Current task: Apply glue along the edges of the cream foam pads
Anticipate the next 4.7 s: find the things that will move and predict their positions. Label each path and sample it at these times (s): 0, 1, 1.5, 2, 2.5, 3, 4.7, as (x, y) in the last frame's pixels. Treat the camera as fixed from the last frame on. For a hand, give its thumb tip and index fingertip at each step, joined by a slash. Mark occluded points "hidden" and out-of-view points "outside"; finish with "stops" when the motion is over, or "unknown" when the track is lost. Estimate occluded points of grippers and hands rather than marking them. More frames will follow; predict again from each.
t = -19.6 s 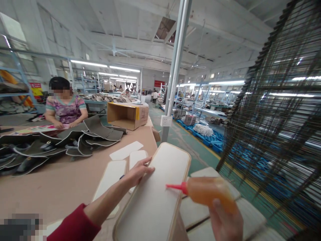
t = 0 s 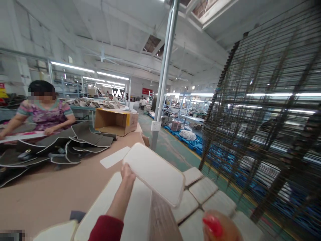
amber glue bottle with red nozzle: hidden hidden hidden hidden (238, 201) (247, 211) hidden
cream foam pad: hidden (162, 191) (161, 193) (148, 198) (141, 216) (144, 217) (140, 209)

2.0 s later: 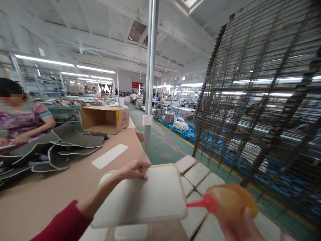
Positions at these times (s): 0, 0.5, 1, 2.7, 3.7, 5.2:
amber glue bottle with red nozzle: hidden (230, 188) (238, 196) hidden (245, 212) (222, 212)
cream foam pad: (143, 195) (136, 216) (139, 217) (135, 209) (141, 213) (145, 213)
left hand: (148, 181)/(154, 174) (142, 193)/(153, 186) (145, 192)/(156, 186) (141, 188)/(151, 184) (142, 188)/(151, 180) (144, 183)/(151, 178)

